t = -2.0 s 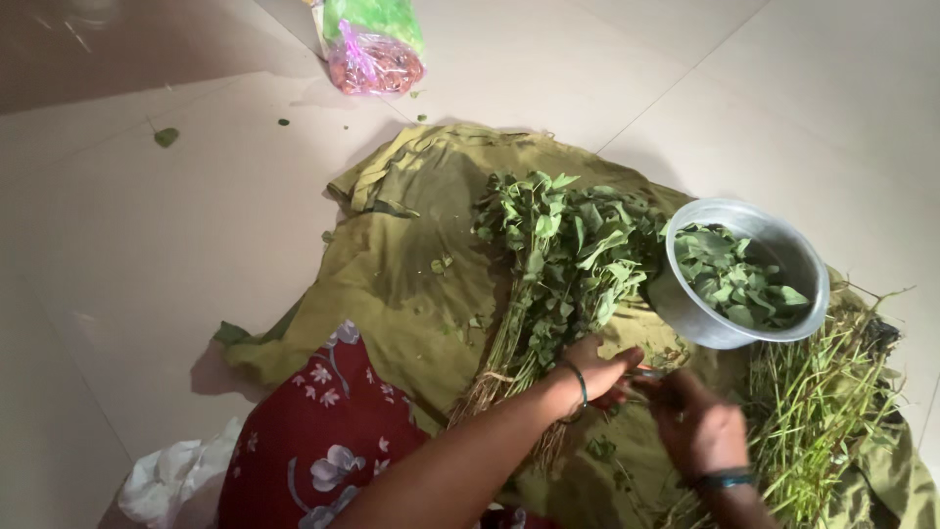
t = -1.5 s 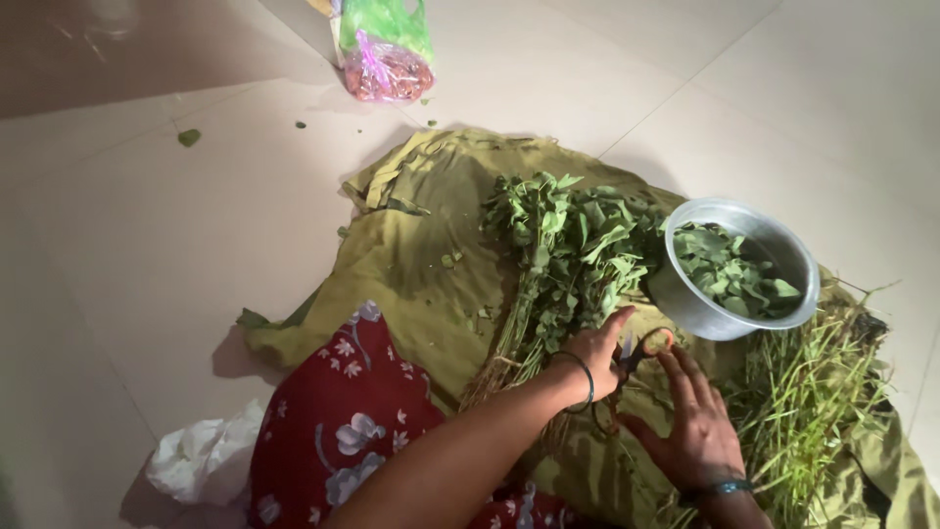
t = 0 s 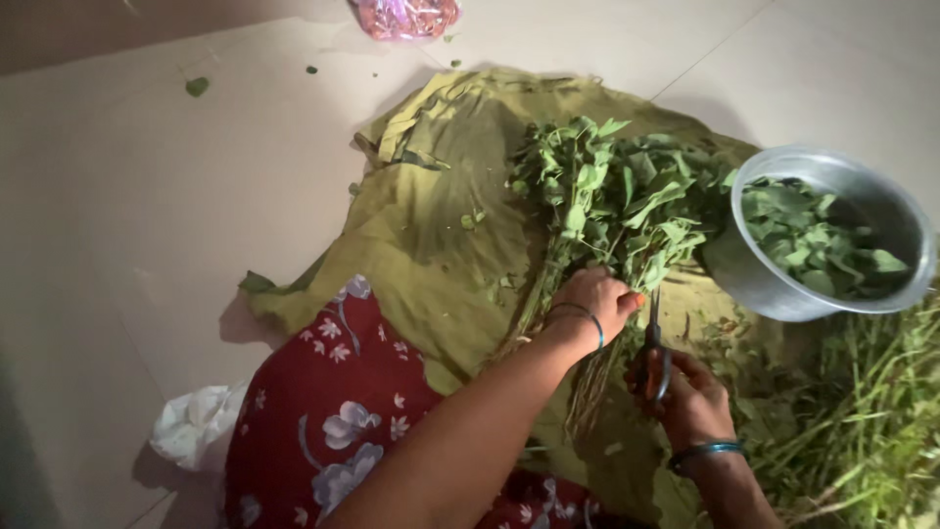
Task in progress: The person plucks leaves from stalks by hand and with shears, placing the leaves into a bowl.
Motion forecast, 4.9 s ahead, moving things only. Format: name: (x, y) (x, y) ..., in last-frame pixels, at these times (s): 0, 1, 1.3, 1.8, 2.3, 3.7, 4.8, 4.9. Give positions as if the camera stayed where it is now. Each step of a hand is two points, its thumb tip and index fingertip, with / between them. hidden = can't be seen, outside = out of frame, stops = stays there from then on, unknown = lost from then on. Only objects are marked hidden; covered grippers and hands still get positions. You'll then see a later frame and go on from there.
orange and black scissors: (655, 353) (641, 339) (642, 339) (651, 338) (703, 348) (732, 376) stops
bunch of leafy stalks: (634, 257) (622, 252) (630, 254) (641, 256) (640, 263) (640, 270) (642, 307) (642, 305)
left hand: (638, 295)/(621, 300) (619, 285)/(622, 284) (621, 284)/(623, 282) (625, 290)/(630, 290) (635, 320)/(615, 288) (630, 320)/(623, 293) (596, 354)/(598, 324) (592, 354)/(595, 327)
right hand: (657, 356)/(648, 354) (643, 350)/(633, 356) (642, 350)/(633, 353) (648, 338)/(645, 352) (685, 363)/(708, 362) (671, 360)/(667, 364) (663, 372)/(691, 358) (671, 376)/(704, 355)

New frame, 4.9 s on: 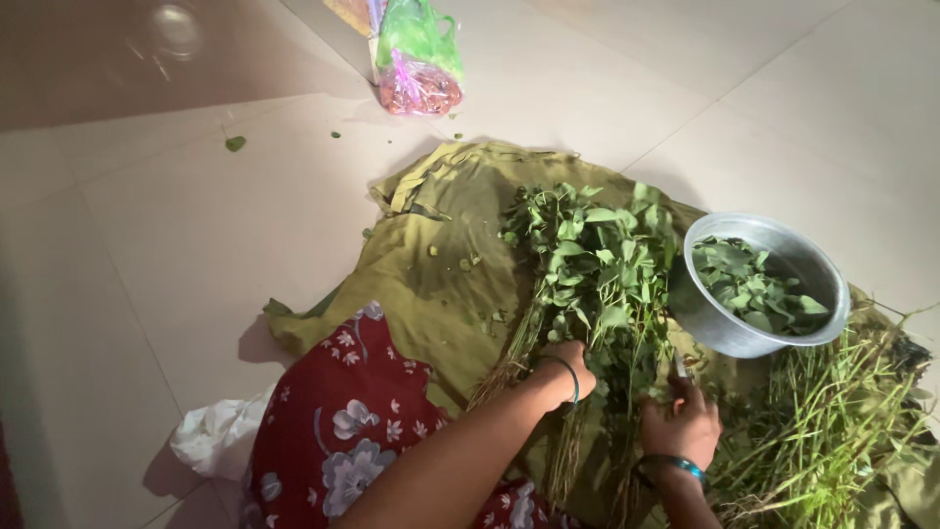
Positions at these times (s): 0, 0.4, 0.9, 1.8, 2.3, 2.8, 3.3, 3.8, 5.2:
bunch of leafy stalks: (617, 326) (626, 328) (637, 312) stops
single leafy stalk: hidden hidden (611, 322) (707, 304) (679, 281) (667, 276) (626, 282) (662, 283) (623, 268)
left hand: (578, 381)/(579, 358) (595, 370)/(598, 359) (608, 338)/(615, 333) (657, 298)/(662, 295) (667, 286)/(674, 278) (671, 277)/(671, 278) (635, 252)/(639, 259) (660, 295)/(659, 300) (625, 273)/(628, 282)
right hand: (646, 399)/(673, 380) (634, 387)/(643, 385) (602, 426)/(613, 372) (727, 298)/(710, 302) (704, 286)/(699, 284) (679, 290)/(669, 288) (646, 334)/(633, 334) (664, 325)/(652, 327) (636, 353)/(628, 354)

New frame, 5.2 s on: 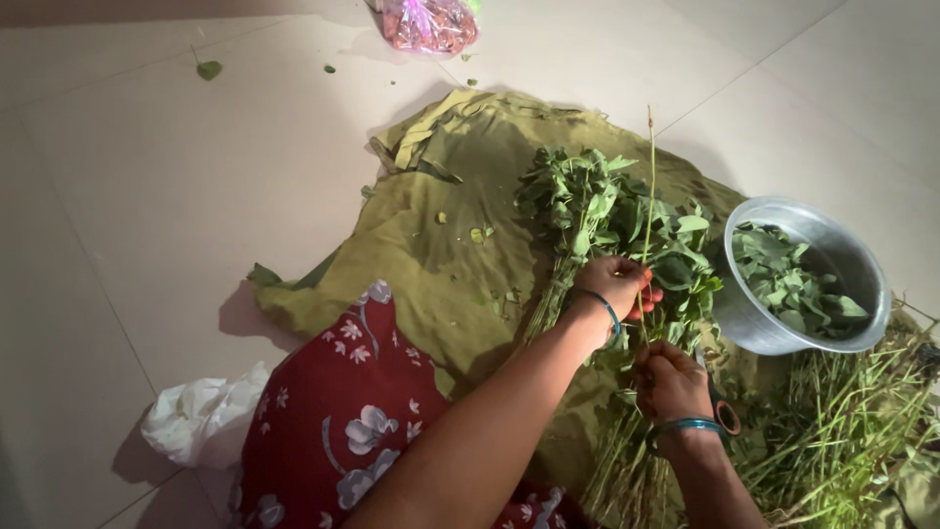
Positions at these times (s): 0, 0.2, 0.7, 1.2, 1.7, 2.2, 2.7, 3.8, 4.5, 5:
single leafy stalk: (646, 264) (645, 261) (626, 254) (623, 256) (627, 269) (619, 281) (613, 274) (651, 266) (610, 274) (769, 295)
left hand: (647, 270)/(648, 279) (647, 266)/(649, 273) (634, 253)/(636, 259) (653, 302)/(651, 308) (644, 311)/(645, 317) (635, 320)/(635, 326) (634, 320)/(637, 328) (667, 296)/(672, 306) (614, 324)/(612, 332) (704, 377)/(701, 369)
right hand: (650, 358)/(642, 359) (663, 364)/(652, 351) (634, 366)/(623, 363) (649, 364)/(637, 363) (639, 376)/(624, 361) (634, 384)/(632, 376) (632, 375)/(627, 370) (665, 375)/(662, 367) (755, 286)/(775, 280) (750, 343)/(734, 339)

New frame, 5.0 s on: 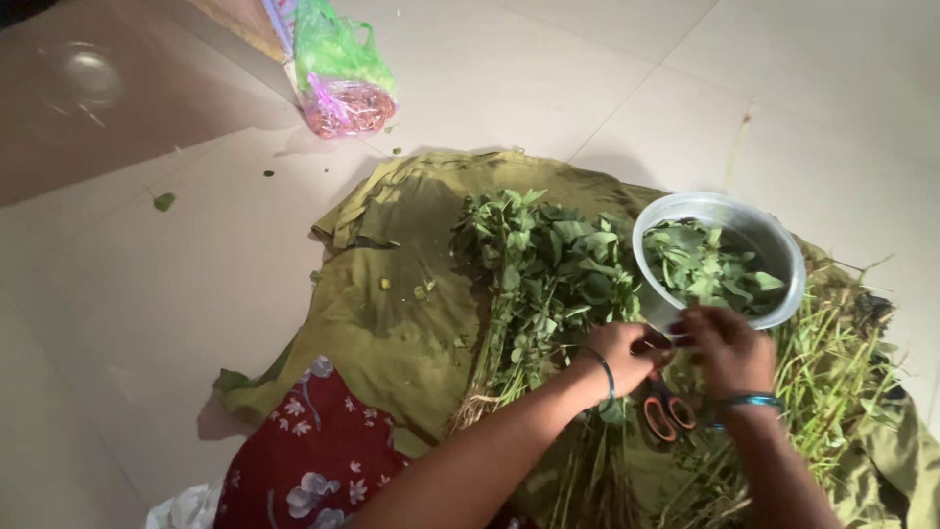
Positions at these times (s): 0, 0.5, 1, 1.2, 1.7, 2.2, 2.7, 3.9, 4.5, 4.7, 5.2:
single leafy stalk: hidden hidden (553, 357) (555, 288) (577, 303) (617, 299) (612, 311) (612, 298) (606, 319) (606, 312) (645, 310)
left hand: (664, 358)/(664, 350) (595, 386)/(581, 379) (573, 339)/(572, 338) (550, 293)/(551, 292) (558, 305)/(571, 297) (579, 333)/(577, 323) (589, 335)/(594, 319) (613, 308)/(617, 311) (611, 339)/(610, 341) (610, 334)/(605, 330) (629, 343)/(627, 344)
right hand: (696, 315)/(685, 314) (803, 394)/(847, 393) (582, 420)/(590, 376) (572, 413)/(586, 370) (596, 343)/(604, 287) (615, 315)/(608, 310) (604, 332)/(606, 327) (620, 358)/(614, 350) (606, 362)/(606, 358) (616, 366)/(605, 359) (669, 335)/(660, 333)

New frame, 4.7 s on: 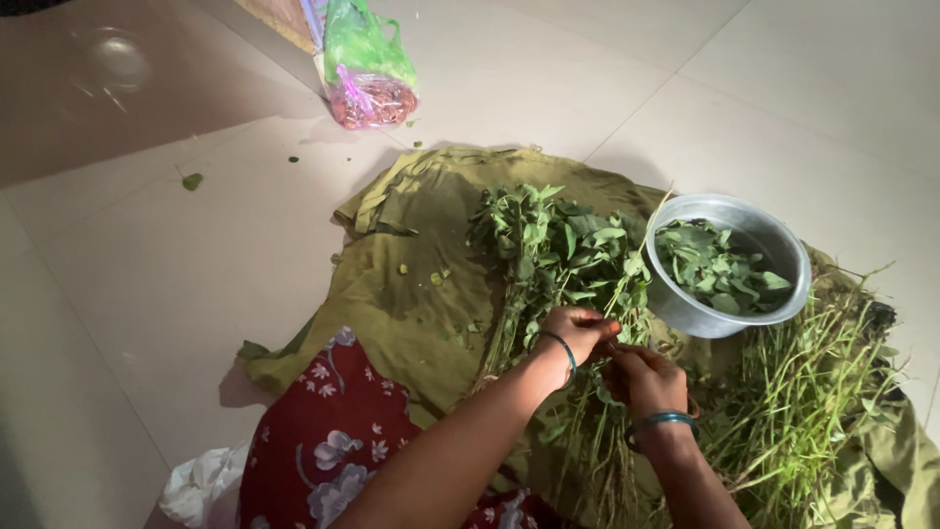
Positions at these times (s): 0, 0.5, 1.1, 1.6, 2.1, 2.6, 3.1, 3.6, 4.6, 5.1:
single leafy stalk: (614, 306) (652, 304) (656, 300) (641, 292) (630, 293) (628, 292) (633, 301) (628, 274) (617, 264) (597, 269)
left hand: (617, 328)/(612, 324) (636, 335)/(633, 337) (648, 311)/(647, 307) (639, 306)/(643, 311) (629, 277)/(636, 279) (616, 319)/(617, 319) (624, 333)/(620, 326) (623, 303)/(625, 304) (612, 294)/(621, 295) (597, 290)/(607, 292)
right hand: (623, 355)/(612, 349) (674, 326)/(666, 325) (654, 322)/(647, 325) (655, 340)/(646, 339) (612, 348)/(604, 347) (622, 354)/(609, 356) (629, 348)/(612, 350) (617, 357)/(611, 354) (597, 371)/(592, 372) (596, 383)/(591, 384)

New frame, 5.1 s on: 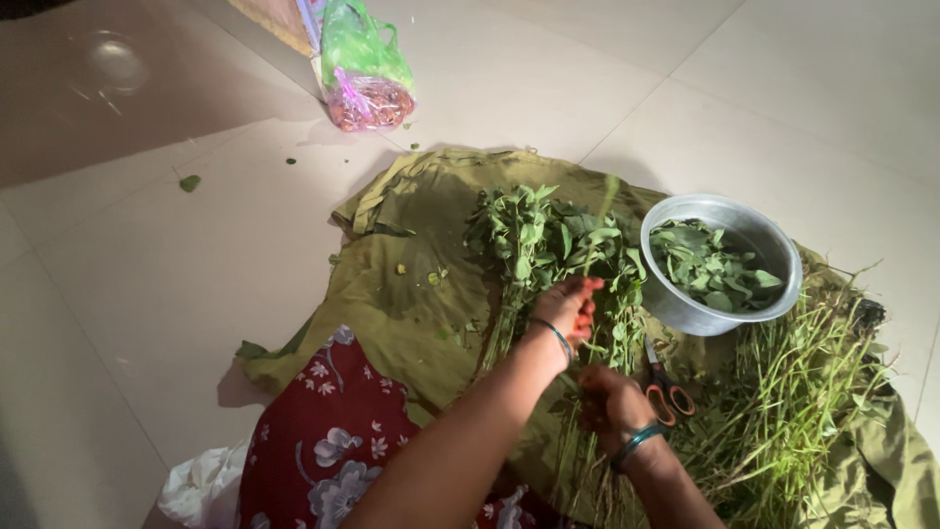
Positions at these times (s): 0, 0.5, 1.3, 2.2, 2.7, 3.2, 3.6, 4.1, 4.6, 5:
single leafy stalk: (590, 267) (610, 265) (599, 261) (603, 264) (600, 264) (593, 259) (597, 260) (589, 265) (579, 281) (571, 272)
left hand: (590, 288)/(600, 290) (603, 294)/(612, 296) (597, 283)/(605, 286) (601, 286)/(607, 287) (601, 290)/(608, 290) (593, 278)/(595, 277) (598, 279)/(602, 280) (589, 284)/(596, 287) (573, 303)/(583, 306) (566, 301)/(577, 298)
right hand: (590, 380)/(585, 381) (593, 365)/(601, 349) (600, 372)/(588, 372) (599, 370)/(594, 366) (607, 370)/(596, 369) (619, 367)/(604, 359) (599, 367)/(593, 364) (618, 373)/(610, 369) (619, 369)/(616, 361) (626, 370)/(619, 364)

